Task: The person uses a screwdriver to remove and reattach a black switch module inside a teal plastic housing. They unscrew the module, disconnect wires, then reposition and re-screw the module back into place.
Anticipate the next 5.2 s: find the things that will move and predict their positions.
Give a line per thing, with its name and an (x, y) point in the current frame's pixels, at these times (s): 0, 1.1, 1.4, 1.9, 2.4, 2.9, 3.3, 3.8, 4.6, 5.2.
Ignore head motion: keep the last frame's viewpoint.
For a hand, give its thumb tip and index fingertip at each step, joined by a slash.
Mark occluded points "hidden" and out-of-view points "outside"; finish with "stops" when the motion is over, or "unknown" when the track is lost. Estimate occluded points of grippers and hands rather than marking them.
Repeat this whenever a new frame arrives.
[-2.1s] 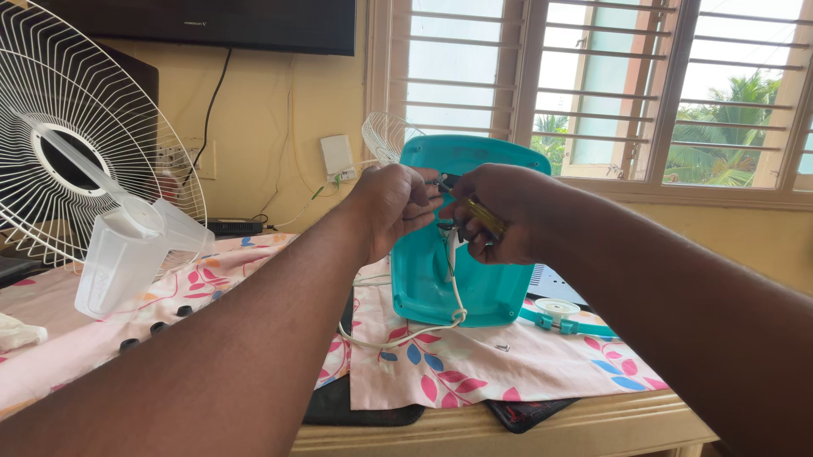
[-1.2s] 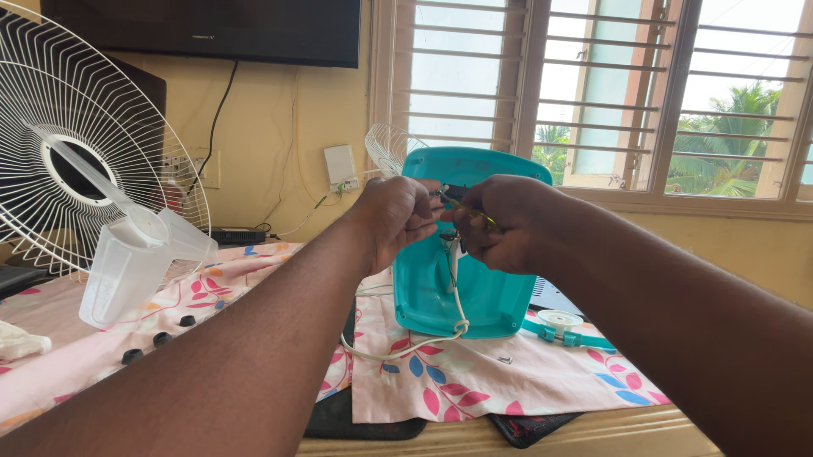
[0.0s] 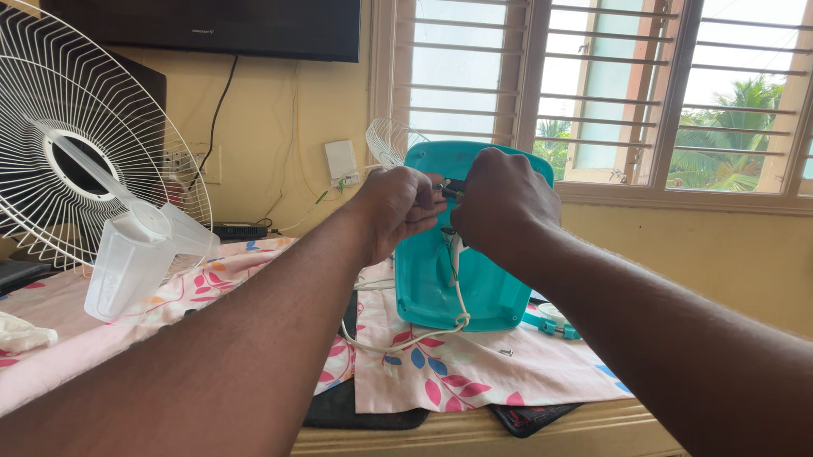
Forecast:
yellow-handled screwdriver: (459, 194) (479, 210) (483, 209) (483, 207) (459, 196) (484, 206) (470, 196) (464, 195) (478, 199) (459, 193)
right hand: (465, 221)/(476, 207) (466, 193)/(448, 212) (468, 190)/(451, 209) (465, 189)/(452, 205) (467, 206)/(465, 204) (465, 189)/(468, 203) (462, 211)/(478, 199) (468, 198)/(475, 208) (470, 191)/(464, 203) (470, 211)/(468, 201)

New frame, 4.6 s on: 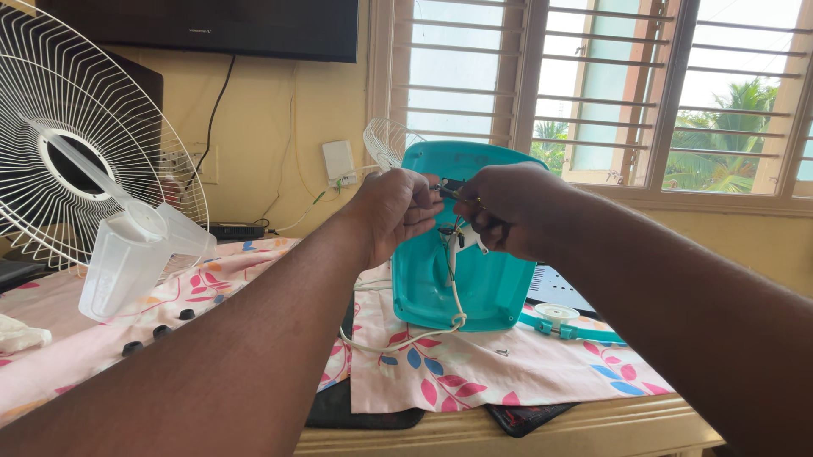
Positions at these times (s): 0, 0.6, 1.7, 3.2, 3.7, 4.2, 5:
yellow-handled screwdriver: (475, 199) (456, 194) (462, 195) (460, 193) (468, 194) (465, 191) (460, 190)
right hand: (467, 191)/(461, 203) (467, 211)/(465, 202) (465, 205)/(471, 201) (464, 182)/(468, 210) (466, 209)/(461, 197) (459, 199)/(466, 186) (458, 193)/(473, 188)

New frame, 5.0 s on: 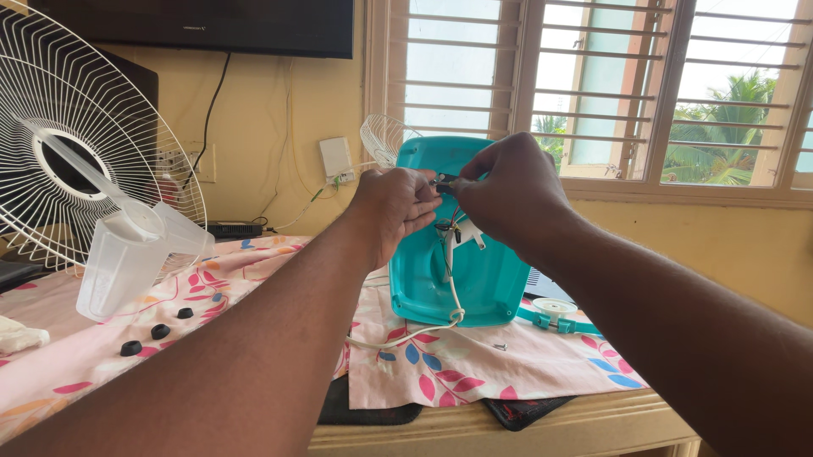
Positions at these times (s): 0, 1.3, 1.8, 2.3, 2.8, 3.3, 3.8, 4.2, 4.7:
yellow-handled screwdriver: (457, 185) (518, 149) (498, 154) (495, 155) (492, 154) (497, 156) (480, 184) (492, 179) (467, 181)
black switch module: (447, 183) (466, 190) (469, 188) (467, 188) (467, 187) (468, 188) (463, 189) (458, 187) (453, 187)
left hand: (423, 183)/(434, 181) (437, 176)/(429, 187) (439, 179)/(428, 190) (439, 181)/(426, 189) stops
right hand: (455, 188)/(470, 183) (481, 191)/(494, 163) (469, 200)/(477, 180) (472, 196)/(478, 185) (469, 197)/(473, 185) (472, 199)/(479, 181) (491, 184)/(495, 195) (473, 188)/(486, 172) (465, 187)/(477, 184)

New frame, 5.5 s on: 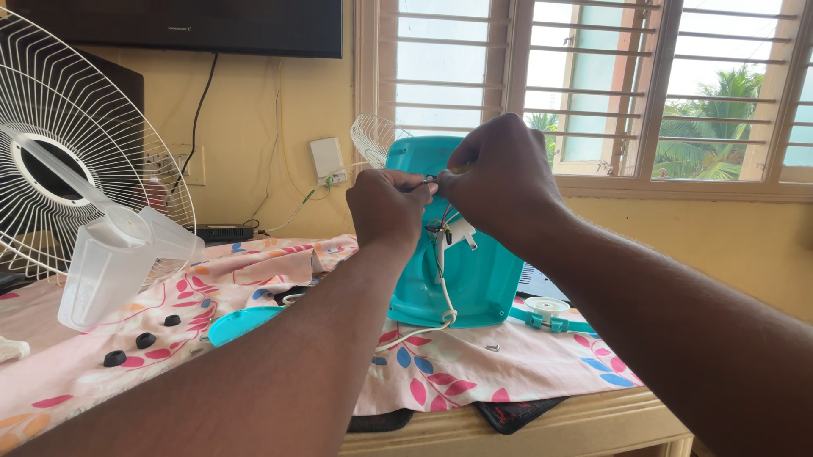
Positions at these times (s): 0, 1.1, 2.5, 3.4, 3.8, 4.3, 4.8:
yellow-handled screwdriver: (447, 175) (440, 180) (462, 168) (467, 164) (454, 176) (461, 172) (464, 167)
right hand: (447, 181)/(458, 171) (441, 164)/(451, 171) (439, 179)/(461, 163) (442, 170)/(450, 171) (434, 193)/(451, 182) (436, 183)/(456, 177) (441, 178)/(462, 166)

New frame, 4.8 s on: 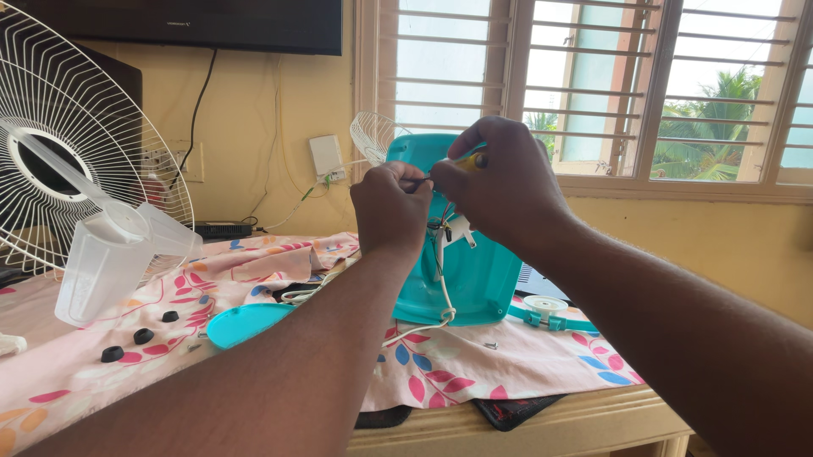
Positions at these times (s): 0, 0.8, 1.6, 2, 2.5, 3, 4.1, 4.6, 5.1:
yellow-handled screwdriver: (464, 164) (465, 166) (492, 169) (515, 182) (526, 202) (533, 258) (564, 286) (571, 249) (543, 265)
small metal screw: hidden hidden hidden hidden (422, 201) hidden (442, 347) stops
left hand: (429, 179)/(423, 175) (429, 182)/(421, 181) (425, 187)/(416, 193) (420, 193)/(415, 195) (415, 198)/(408, 199) (391, 300)/(392, 277) (448, 318)/(433, 318) (456, 237)/(465, 248) (450, 243)/(469, 254)
right hand: (440, 175)/(461, 163) (437, 170)/(433, 181) (470, 164)/(475, 165) (513, 175)/(512, 177) (528, 195)/(526, 196) (529, 245)/(525, 256) (569, 272)/(559, 282) (583, 238)/(567, 237) (558, 243)/(537, 252)

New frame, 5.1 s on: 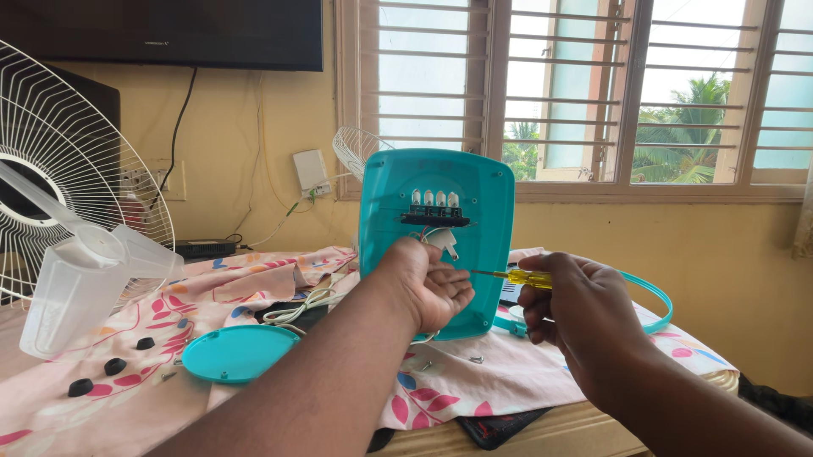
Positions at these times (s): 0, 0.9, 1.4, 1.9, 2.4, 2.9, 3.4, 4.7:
yellow-handled screwdriver: (526, 277) (498, 268) (496, 268) (494, 270) (500, 294) (488, 272) (490, 289) (472, 264)
left hand: (434, 255)/(453, 266) (441, 239)/(458, 245) (448, 236)/(456, 246) (445, 243)/(455, 247) (445, 245)/(460, 250) stops
right hand: (539, 255)/(520, 264) (504, 261)/(500, 274) (502, 261)/(500, 272) (511, 259)/(493, 273) (500, 276)/(476, 282) (490, 268)/(487, 273) (498, 271)/(487, 290) (478, 270)/(481, 292)

